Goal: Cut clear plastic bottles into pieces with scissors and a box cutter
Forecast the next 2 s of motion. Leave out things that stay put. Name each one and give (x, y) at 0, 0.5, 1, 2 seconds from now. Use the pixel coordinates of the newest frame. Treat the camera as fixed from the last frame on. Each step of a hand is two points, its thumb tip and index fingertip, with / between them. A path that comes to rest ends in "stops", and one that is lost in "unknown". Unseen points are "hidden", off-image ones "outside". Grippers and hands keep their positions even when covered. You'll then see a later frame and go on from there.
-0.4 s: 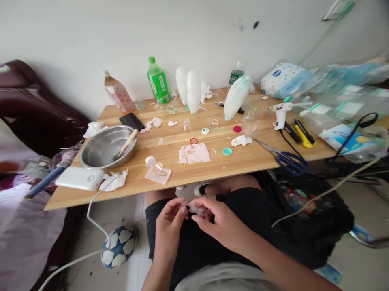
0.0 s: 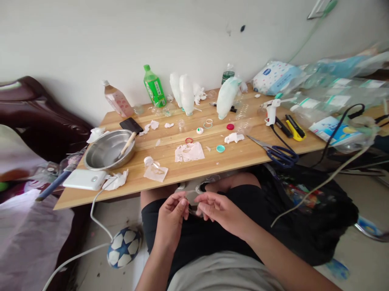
clear plastic bottle ring: (193, 203) (216, 217) (215, 215) hidden
left hand: (187, 199)/(186, 194) (209, 213)/(208, 205) (207, 209)/(207, 203) (208, 220)/(209, 214)
right hand: (199, 204)/(195, 204) (217, 198)/(209, 195) (217, 202)/(208, 197) (213, 217)/(209, 220)

